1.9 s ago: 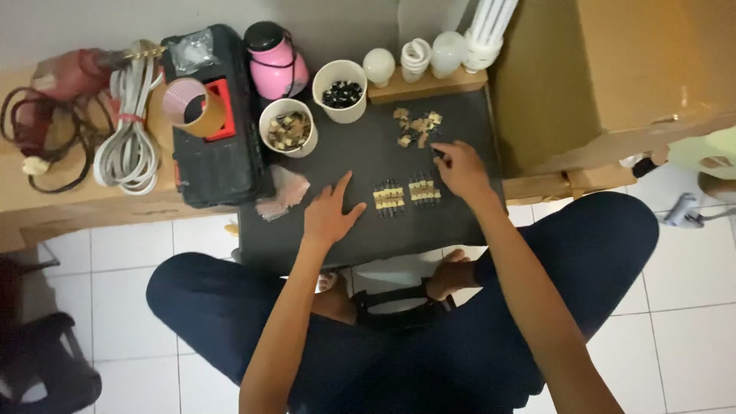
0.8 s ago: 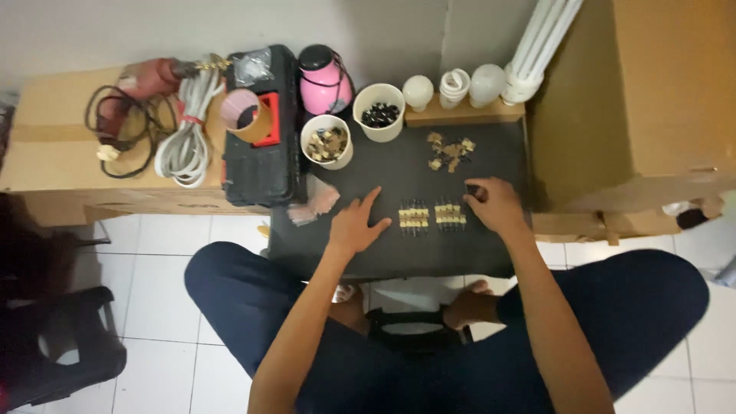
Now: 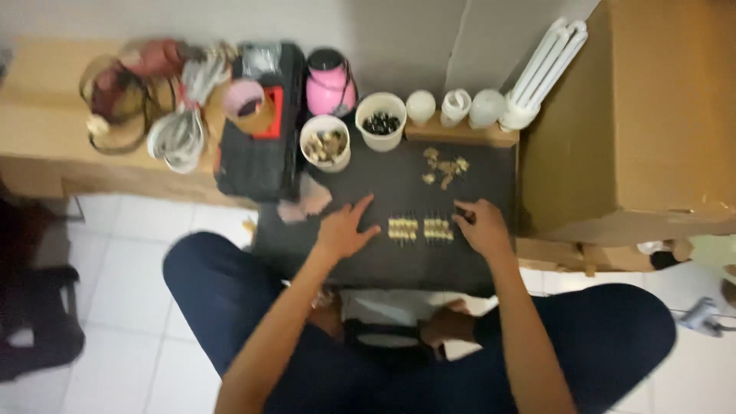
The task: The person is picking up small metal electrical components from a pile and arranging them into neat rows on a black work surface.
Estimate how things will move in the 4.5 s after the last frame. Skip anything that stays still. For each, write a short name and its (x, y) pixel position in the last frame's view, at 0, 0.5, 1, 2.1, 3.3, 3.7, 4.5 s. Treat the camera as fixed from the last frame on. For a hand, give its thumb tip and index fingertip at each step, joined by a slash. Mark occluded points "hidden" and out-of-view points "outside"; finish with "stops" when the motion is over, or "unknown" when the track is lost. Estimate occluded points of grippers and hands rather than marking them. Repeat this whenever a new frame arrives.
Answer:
small brass electrical component: (455, 210) (453, 217) (450, 217) (451, 227) stops
right hand: (458, 216)/(455, 204) (454, 220)/(453, 213) (454, 220)/(452, 211) (451, 213)/(455, 203) (451, 200)/(460, 190) (459, 193)/(470, 182) (458, 177)/(467, 174)

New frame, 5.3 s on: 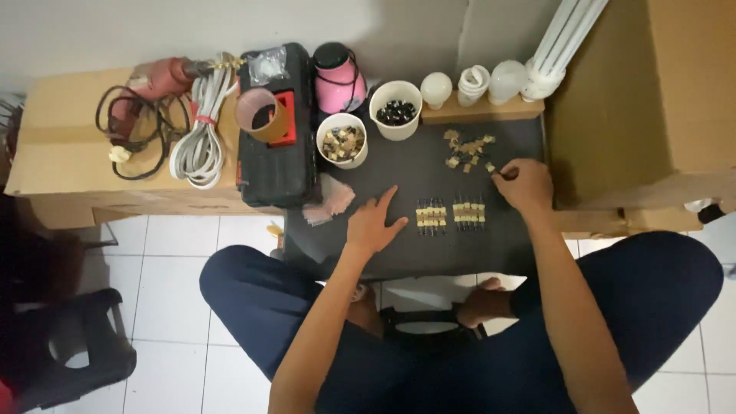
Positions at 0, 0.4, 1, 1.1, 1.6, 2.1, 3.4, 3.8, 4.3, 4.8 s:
small brass electrical component: (491, 168) (490, 169) (495, 177) (497, 177) (494, 179) (492, 179) (491, 189) (494, 210) (497, 218) (495, 220)
right hand: (497, 175)/(502, 174) (498, 168)/(490, 165) (502, 176)/(494, 172) (502, 177)/(496, 172) (496, 177)/(491, 172) (494, 179)/(491, 174) (491, 190)/(491, 185) (493, 211)/(494, 206) (494, 217)/(497, 213) (490, 176)/(497, 160)

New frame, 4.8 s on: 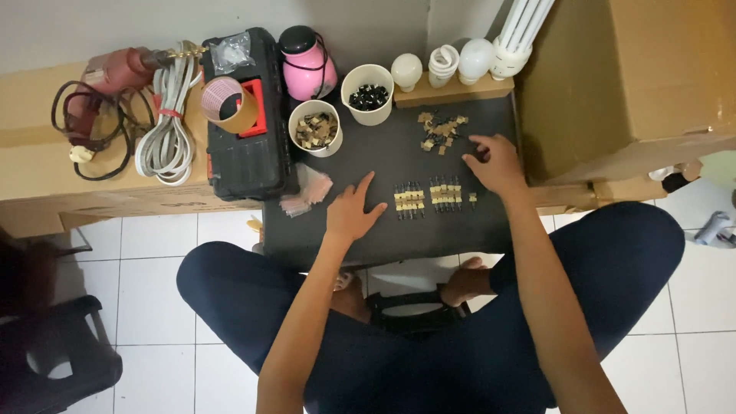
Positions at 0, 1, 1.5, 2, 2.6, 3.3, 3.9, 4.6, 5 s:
small brass electrical component: hidden hidden (455, 139) (453, 141) (456, 147) (468, 156) (469, 165) (468, 181) (467, 181)
right hand: (465, 155)/(471, 139) (459, 145)/(464, 132) (458, 144)/(462, 134) (457, 148)/(459, 137) (458, 149)/(459, 144) (478, 155)/(474, 151) (471, 164)/(474, 155) (468, 181)/(471, 171) (467, 179)/(470, 172)

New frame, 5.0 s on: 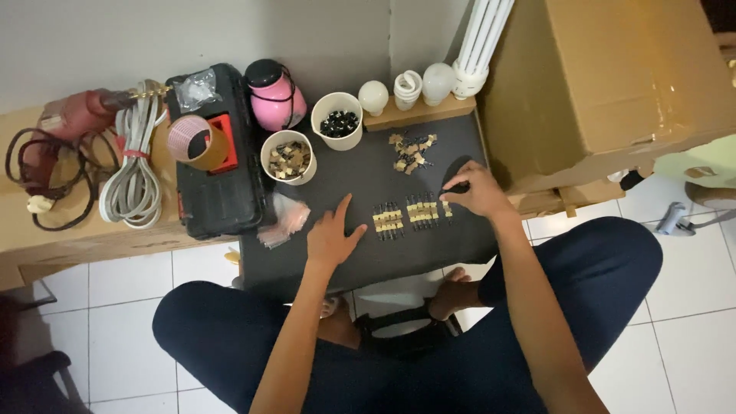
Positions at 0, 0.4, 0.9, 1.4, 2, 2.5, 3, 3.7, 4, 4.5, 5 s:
right hand: (443, 196)/(445, 189) (444, 197)/(445, 189) (442, 197)/(446, 189) (441, 198)/(447, 189) (448, 201)/(446, 183) (455, 203)/(447, 184) (448, 198)/(445, 188) (454, 206)/(451, 187) (448, 201)/(450, 185) (432, 167)/(431, 159) (426, 150)/(433, 133)

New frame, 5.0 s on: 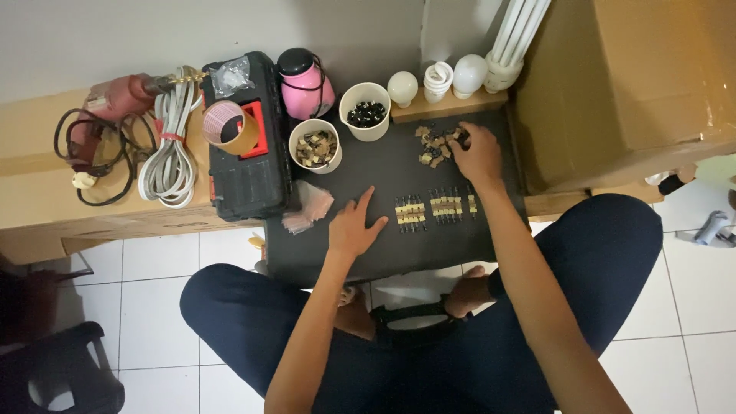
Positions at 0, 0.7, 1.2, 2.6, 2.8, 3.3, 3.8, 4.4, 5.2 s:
small brass electrical component: (458, 133) (457, 137) (479, 157) (480, 207) stops
right hand: (453, 143)/(461, 126) (458, 142)/(456, 134) (483, 159)/(477, 152) (481, 208)/(481, 205) (479, 206)/(479, 203) (477, 172)/(475, 166) (461, 145)/(460, 140) (476, 148)/(469, 143) (475, 155)/(473, 154)

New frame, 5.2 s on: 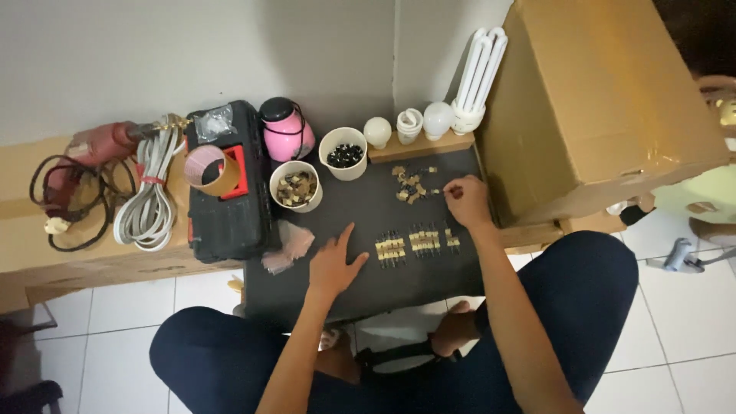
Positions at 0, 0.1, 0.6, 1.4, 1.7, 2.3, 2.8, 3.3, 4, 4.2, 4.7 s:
small brass electrical component: (437, 191) (436, 191) (446, 192) (455, 226) stops
right hand: (448, 190)/(446, 190) (447, 190)/(446, 188) (446, 189)/(460, 184) (456, 224)/(454, 213) (455, 224)/(455, 212) (452, 222)/(451, 209) (431, 190)/(433, 170) (433, 184)/(432, 167) (436, 178)/(430, 171) stops

